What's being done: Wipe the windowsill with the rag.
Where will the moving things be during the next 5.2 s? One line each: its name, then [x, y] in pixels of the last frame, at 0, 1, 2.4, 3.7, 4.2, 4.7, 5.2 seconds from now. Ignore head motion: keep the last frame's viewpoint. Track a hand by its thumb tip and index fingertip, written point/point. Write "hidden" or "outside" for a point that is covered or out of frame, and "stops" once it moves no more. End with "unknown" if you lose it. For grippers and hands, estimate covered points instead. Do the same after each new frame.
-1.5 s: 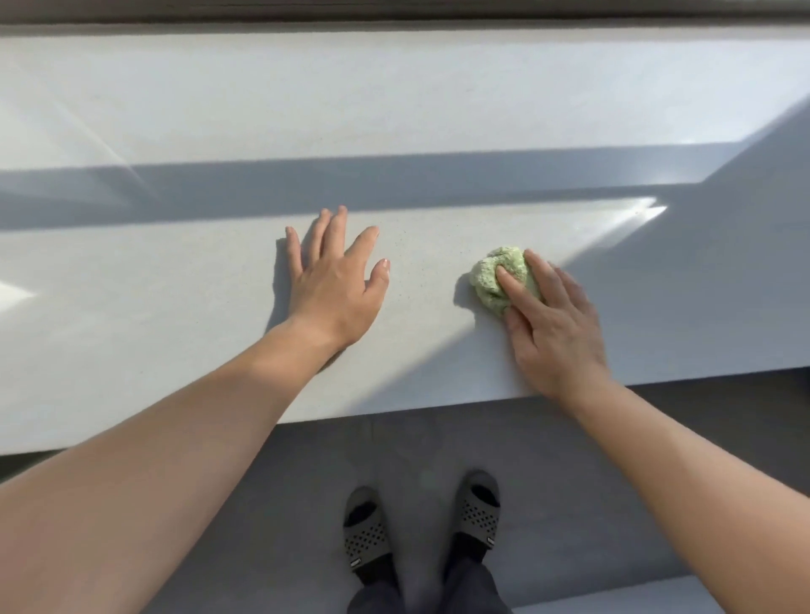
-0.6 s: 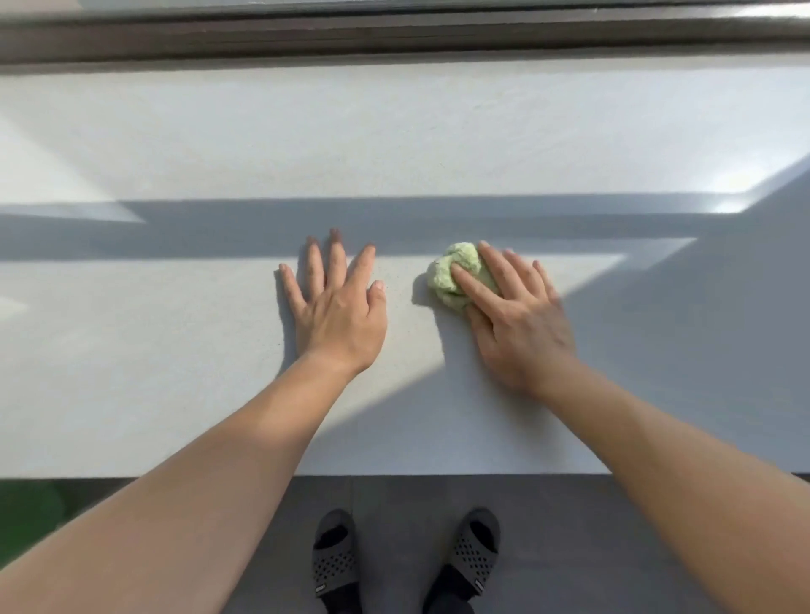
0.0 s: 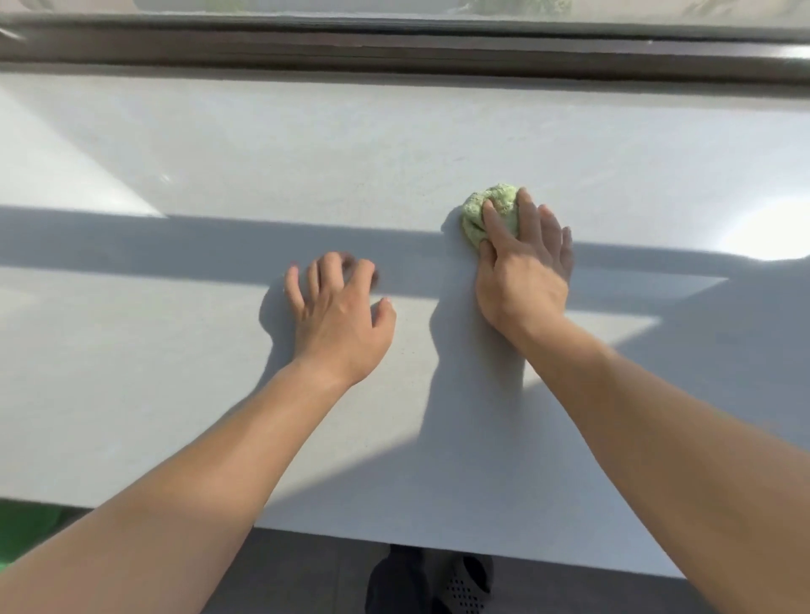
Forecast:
light green rag: [494, 216] [437, 138] [552, 232] [592, 334] [610, 417] [687, 404] [683, 322]
left hand: [380, 298]/[370, 278] [431, 220]/[413, 172] [499, 313]/[475, 262] [481, 379]/[467, 324] [486, 391]/[468, 332] [544, 385]/[531, 331] [584, 340]/[562, 288]
right hand: [489, 248]/[483, 211] [439, 163]/[431, 135] [565, 265]/[549, 227] [599, 372]/[587, 327] [613, 463]/[609, 409] [688, 448]/[684, 393] [690, 357]/[675, 309]

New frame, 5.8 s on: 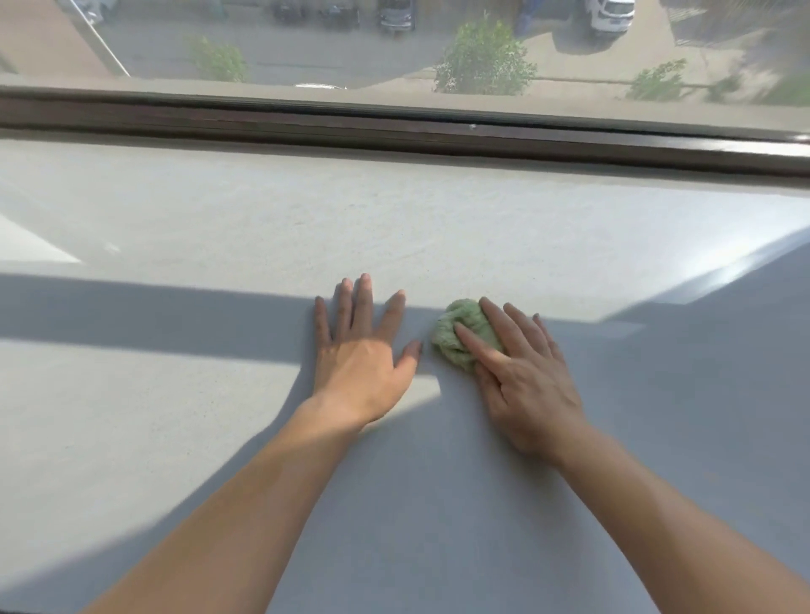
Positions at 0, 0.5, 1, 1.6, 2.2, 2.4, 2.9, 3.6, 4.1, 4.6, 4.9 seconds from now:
light green rag: [466, 333] [465, 243] [502, 193] [609, 238] [629, 315] [594, 376] [596, 459] [645, 562] outside [689, 469] [719, 344]
left hand: [415, 337]/[398, 286] [428, 285]/[412, 238] [446, 282]/[436, 235] [462, 331]/[451, 277] [512, 422]/[490, 356] [532, 450]/[502, 386] [526, 465]/[491, 391] [552, 573]/[518, 474] [631, 608]/[589, 496] [632, 485]/[604, 415] [627, 428]/[595, 369]
right hand: [483, 364]/[463, 325] [480, 262]/[465, 235] [508, 213]/[501, 185] [611, 259]/[608, 230] [634, 348]/[624, 308] [624, 414]/[594, 365] [629, 508]/[595, 451] outside/[643, 550] outside/[684, 598] [705, 517]/[684, 454] [721, 376]/[711, 328]

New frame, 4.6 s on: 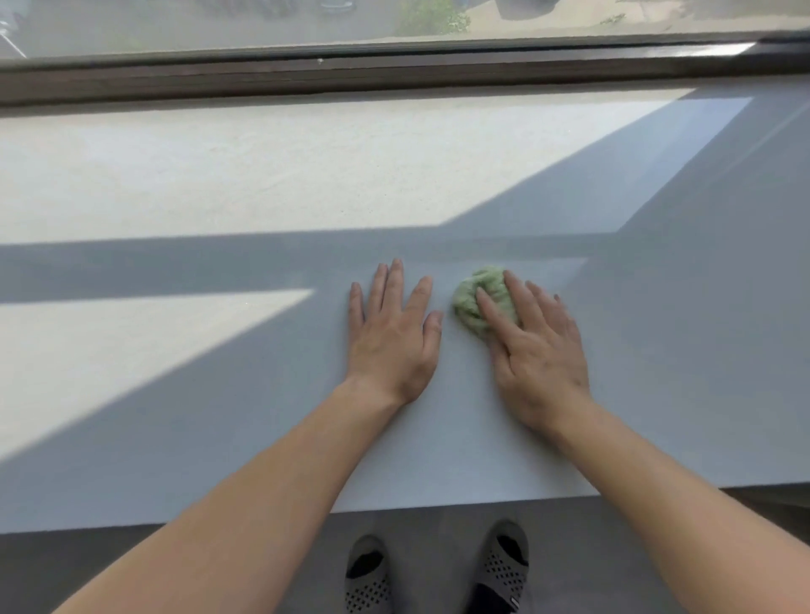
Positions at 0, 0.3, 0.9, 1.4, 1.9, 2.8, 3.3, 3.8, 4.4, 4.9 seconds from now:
light green rag: [486, 301] [519, 210] [494, 175] [459, 117] [517, 121] [569, 228] [623, 316] [654, 375] [662, 344] [646, 237]
left hand: [432, 313]/[423, 273] [435, 276]/[422, 243] [456, 221]/[445, 193] [465, 209]/[448, 176] [460, 227]/[441, 191] [456, 223]/[432, 186] [497, 307]/[477, 258] [543, 347]/[522, 292] [570, 300]/[545, 259] [576, 239]/[547, 204]
right hand: [497, 333]/[484, 292] [521, 234]/[515, 199] [507, 196]/[490, 169] [464, 135]/[451, 111] [530, 136]/[515, 114] [589, 254]/[564, 221] [640, 350]/[620, 306] [674, 415]/[652, 365] [683, 381]/[656, 335] [662, 265]/[633, 232]

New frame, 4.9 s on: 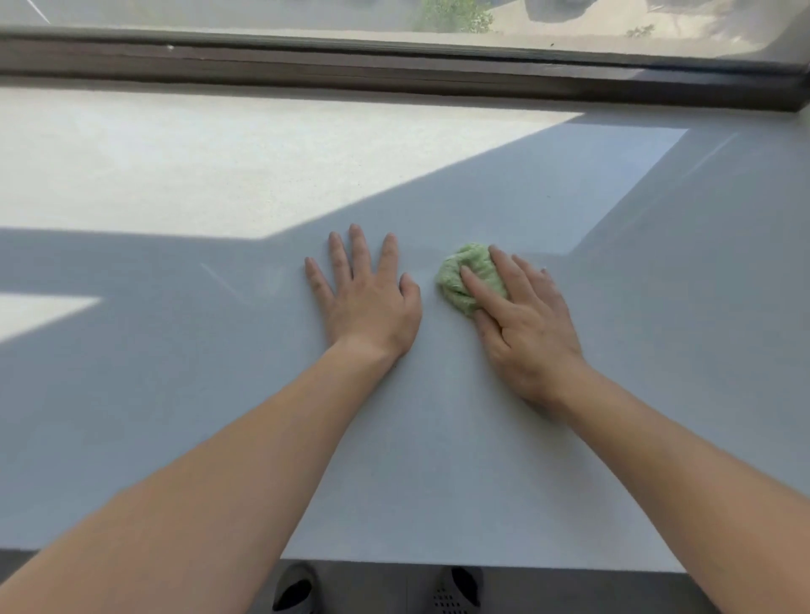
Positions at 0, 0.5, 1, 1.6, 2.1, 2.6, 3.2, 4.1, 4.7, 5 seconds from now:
light green rag: [471, 279] [476, 180] [467, 125] [559, 133] [526, 211] [522, 290] [552, 421] [681, 466] [697, 263] [645, 236]
left hand: [403, 272]/[385, 231] [427, 236]/[404, 195] [432, 235]/[409, 193] [429, 236]/[406, 193] [437, 236]/[415, 198] [447, 252]/[425, 207] [481, 344]/[467, 307] [571, 380]/[553, 329] [591, 307]/[564, 253] [590, 279]/[563, 230]
right hand: [481, 311]/[462, 271] [487, 198]/[470, 167] [474, 142]/[463, 117] [555, 151]/[553, 127] [528, 238]/[522, 203] [534, 323]/[519, 283] [580, 459]/[549, 410] [713, 510]/[678, 455] [697, 288]/[692, 250] [656, 258]/[640, 221]

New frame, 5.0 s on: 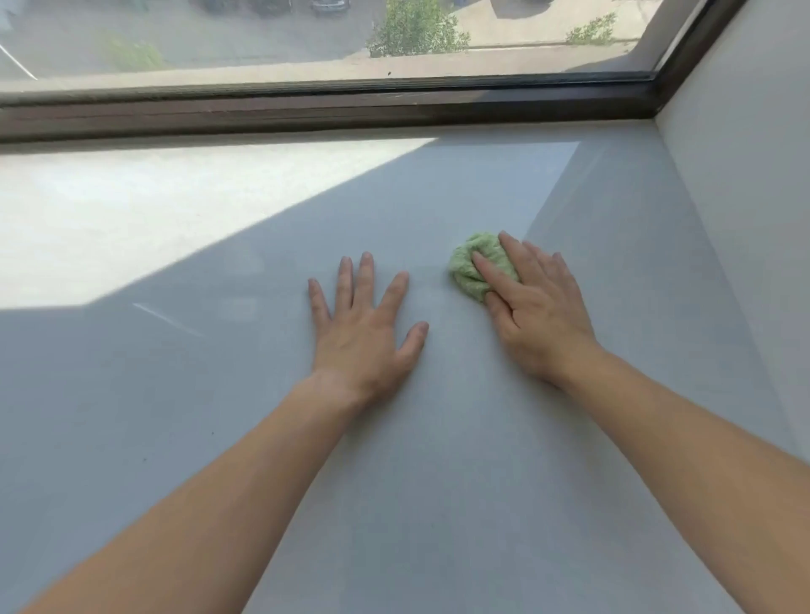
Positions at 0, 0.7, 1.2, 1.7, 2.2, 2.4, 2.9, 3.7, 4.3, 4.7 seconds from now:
light green rag: [483, 267] [480, 151] [567, 154] [541, 223] [568, 352] [655, 355] [685, 468] [686, 305] [632, 130] [692, 315]
left hand: [421, 320]/[400, 267] [464, 257]/[440, 208] [464, 256]/[440, 208] [463, 256]/[442, 210] [507, 333]/[502, 289] [540, 372]/[533, 327] [591, 437]/[570, 368] [550, 285]/[536, 243] [549, 280]/[539, 232] [542, 293]/[525, 262]
right hand: [493, 289]/[480, 251] [476, 174]/[474, 143] [560, 178]/[566, 149] [548, 253]/[542, 216] [587, 387]/[565, 341] [660, 390]/[656, 342] [694, 518]/[680, 454] [676, 337]/[684, 300] [618, 148]/[639, 125] [691, 346]/[694, 312]

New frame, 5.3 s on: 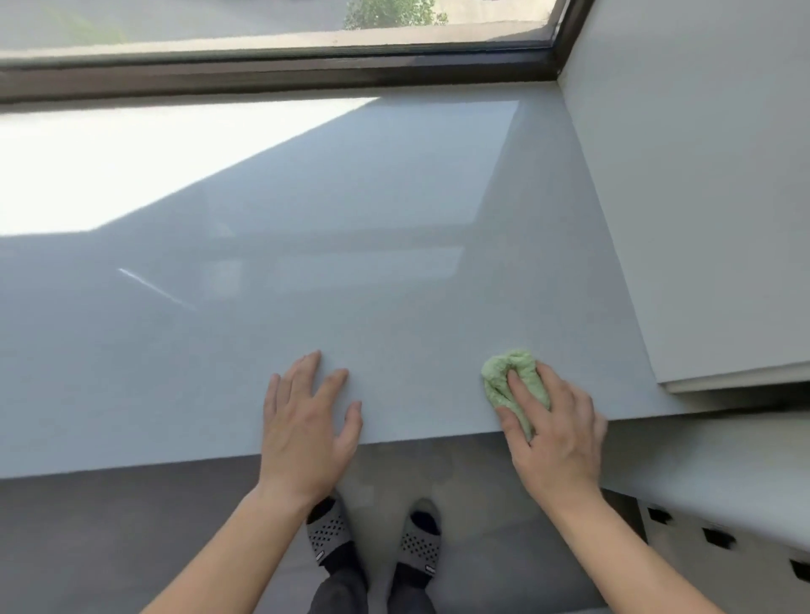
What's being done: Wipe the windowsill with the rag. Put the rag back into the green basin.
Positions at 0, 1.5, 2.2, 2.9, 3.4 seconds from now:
light green rag: [515, 389] outside outside outside outside
left hand: [354, 406]/[341, 380] outside outside outside outside
right hand: [504, 410]/[507, 382] outside outside outside outside

